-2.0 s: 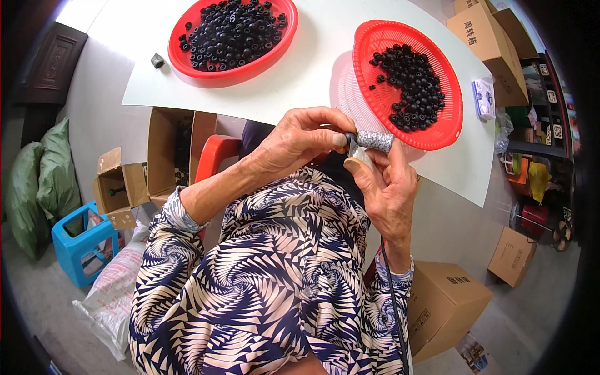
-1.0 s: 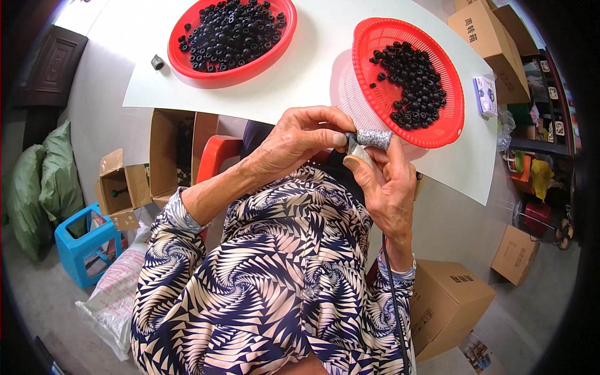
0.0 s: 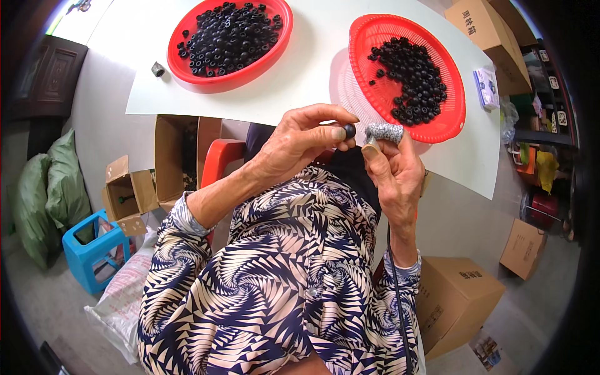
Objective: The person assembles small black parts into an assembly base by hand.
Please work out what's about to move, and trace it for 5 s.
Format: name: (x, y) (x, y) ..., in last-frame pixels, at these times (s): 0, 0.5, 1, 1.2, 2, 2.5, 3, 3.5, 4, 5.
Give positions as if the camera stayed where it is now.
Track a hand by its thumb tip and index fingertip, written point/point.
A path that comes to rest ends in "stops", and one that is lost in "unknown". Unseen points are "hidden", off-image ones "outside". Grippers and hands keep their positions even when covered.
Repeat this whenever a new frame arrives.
small metal blade: (372, 143) (365, 146) (360, 153) (360, 153) (356, 152) (381, 146) (368, 149) (359, 154) stops
left hand: (340, 135)/(353, 122) (338, 134)/(348, 127) (340, 143)/(346, 130) (340, 148)/(346, 135) (338, 149)/(345, 138) (341, 137)/(349, 127) (338, 139)/(346, 132) (339, 141)/(349, 130) (340, 143)/(351, 133) (341, 144)/(350, 136)
right hand: (367, 146)/(372, 134) (361, 151)/(366, 143) (353, 159)/(365, 149) (352, 160)/(368, 155) (346, 160)/(369, 156) (375, 155)/(390, 132) (361, 153)/(369, 146) (350, 162)/(369, 156) stops

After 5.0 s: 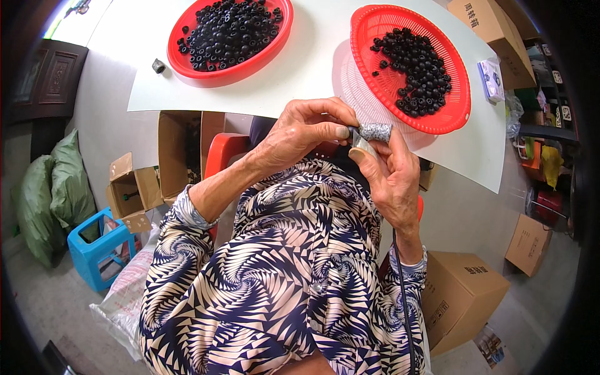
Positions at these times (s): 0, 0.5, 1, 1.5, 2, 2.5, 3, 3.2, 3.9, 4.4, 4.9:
small metal blade: (361, 143) (361, 144) (361, 143) (363, 141) (365, 140) (368, 140) (361, 142) (359, 142) (358, 143) (358, 143) (374, 137)
small black ring part: (352, 131) (352, 131) (351, 130) (352, 132) (347, 124) (348, 121) (349, 124) (349, 126) (349, 128) (350, 129) (346, 119)
left hand: (344, 135)/(354, 127) (343, 137)/(352, 125) (342, 140)/(348, 124) (342, 142)/(349, 125) (336, 121)/(343, 119) (334, 117)/(348, 114) (335, 121)/(348, 114) (337, 124)/(349, 115) (339, 132)/(348, 119) (340, 134)/(348, 122) (338, 118)/(349, 114)
right hand: (351, 151)/(374, 147) (351, 152)/(374, 148) (350, 151)/(373, 147) (355, 149)/(373, 145) (359, 146)/(370, 138) (361, 144)/(372, 138) (353, 149)/(366, 138) (351, 149)/(365, 136) (349, 151)/(366, 137) (349, 150)/(368, 140) (366, 142)/(380, 135)

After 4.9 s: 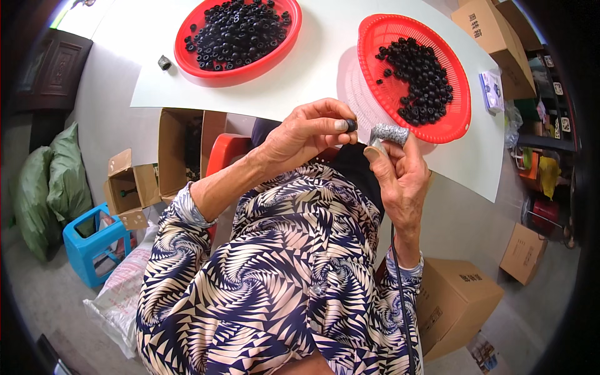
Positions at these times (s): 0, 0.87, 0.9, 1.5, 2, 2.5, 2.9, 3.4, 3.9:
small metal blade: (377, 144) (374, 146) (374, 145) (367, 151) (363, 149) stops
small black ring part: (351, 126) (353, 134) stops
left hand: (342, 124)/(354, 120) (343, 129)/(357, 126) (343, 130)/(357, 126) (346, 137)/(353, 128) stops
right hand: (369, 149)/(383, 142) (368, 149)/(379, 146) (369, 149)/(380, 146) (359, 155)/(372, 146) (356, 155)/(371, 149) stops

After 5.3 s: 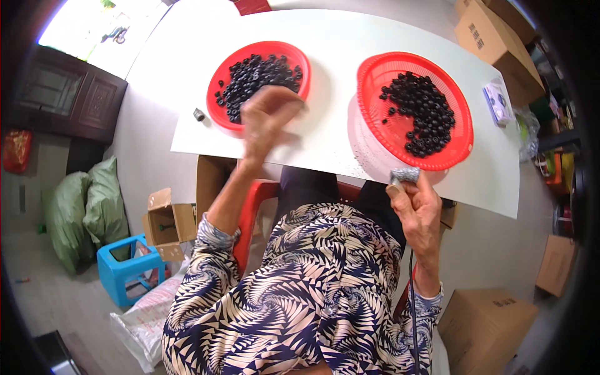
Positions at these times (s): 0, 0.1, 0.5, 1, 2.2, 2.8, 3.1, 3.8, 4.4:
small metal blade: (396, 183) (390, 183) (381, 196) (373, 195) (370, 189) (363, 185) (360, 186) stops
small black ring part: (392, 112) (392, 112) (392, 112) hidden (348, 160) (355, 172) stops
left hand: (298, 106)/(299, 99) (263, 78)/(261, 74) (364, 77)/(365, 71) (385, 109)/(386, 102) (336, 164)/(345, 155) (344, 178)/(353, 167) (344, 179)/(352, 168) (343, 180)/(351, 168) (346, 183)/(348, 172)
right hand: (391, 188)/(395, 178) (385, 190)/(393, 183) (372, 201)/(389, 195) (366, 200)/(380, 195) (363, 195)/(373, 186) (354, 193)/(373, 182) (350, 194)/(373, 185) (351, 194)/(374, 186) (350, 192)/(369, 185)

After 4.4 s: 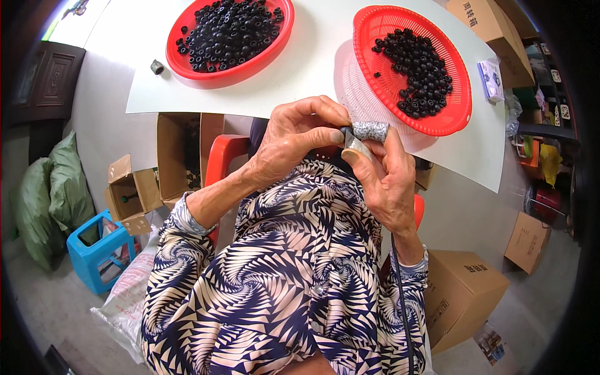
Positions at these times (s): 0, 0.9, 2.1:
small metal blade: (353, 143) (370, 142) (358, 151)
right hand: (346, 151)/(367, 144) (366, 147)/(376, 147) (349, 162)/(367, 150)

